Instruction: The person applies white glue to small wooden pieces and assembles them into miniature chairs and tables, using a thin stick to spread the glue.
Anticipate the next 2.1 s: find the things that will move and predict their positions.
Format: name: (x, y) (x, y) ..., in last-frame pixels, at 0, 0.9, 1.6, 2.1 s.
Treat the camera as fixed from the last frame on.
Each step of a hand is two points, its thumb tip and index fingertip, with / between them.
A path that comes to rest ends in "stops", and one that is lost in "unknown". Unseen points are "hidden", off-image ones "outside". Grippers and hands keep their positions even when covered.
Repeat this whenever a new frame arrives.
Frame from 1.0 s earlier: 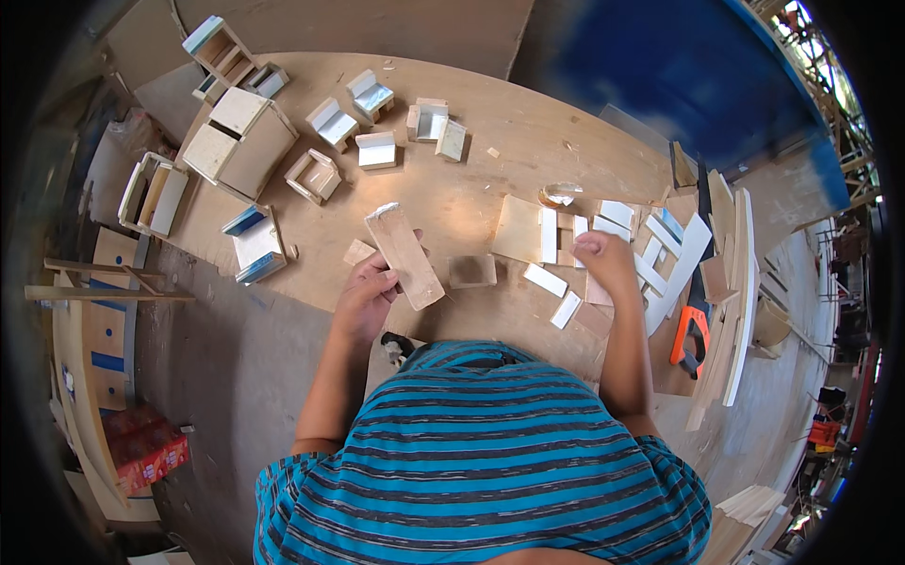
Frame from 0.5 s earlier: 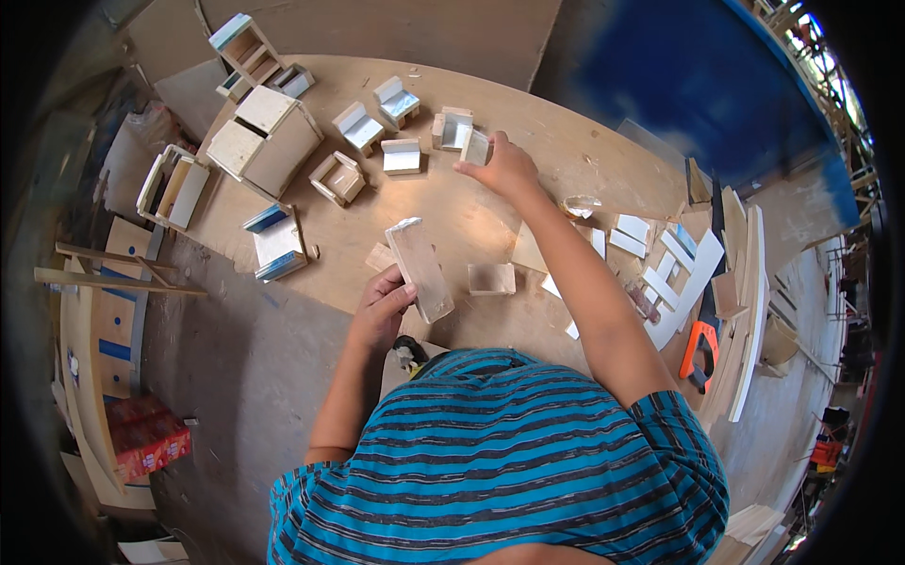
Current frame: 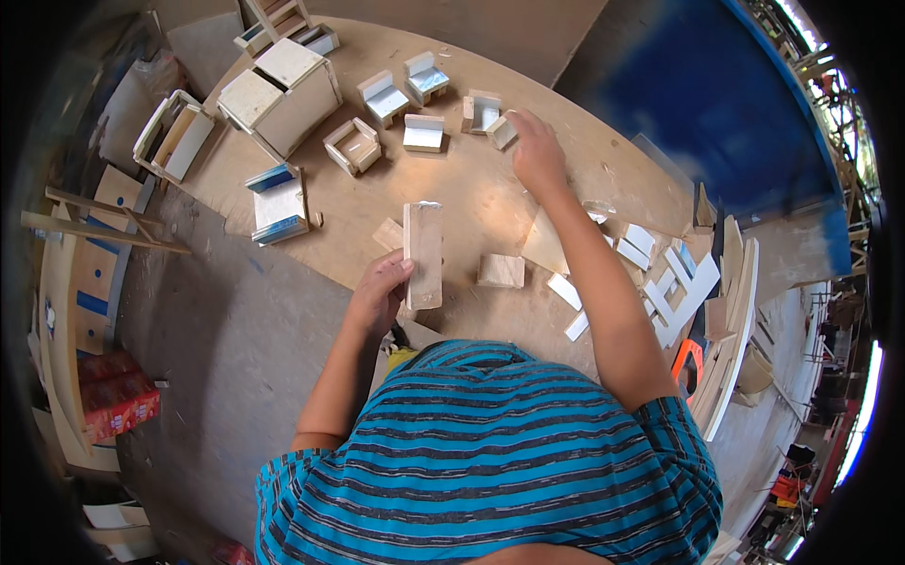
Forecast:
long rectangular wooden piece: (423, 254) (460, 211) (465, 212) (485, 191)
small pale wooden miniature table: (502, 131) (513, 166) (528, 197) (540, 177)
left hand: (408, 264)/(432, 247) (453, 211)/(459, 208) (447, 211)/(454, 193) (473, 197)/(474, 176)
right hand: (523, 141)/(520, 119) (521, 169)/(518, 158) (546, 177)/(533, 179) (537, 178)/(540, 159)

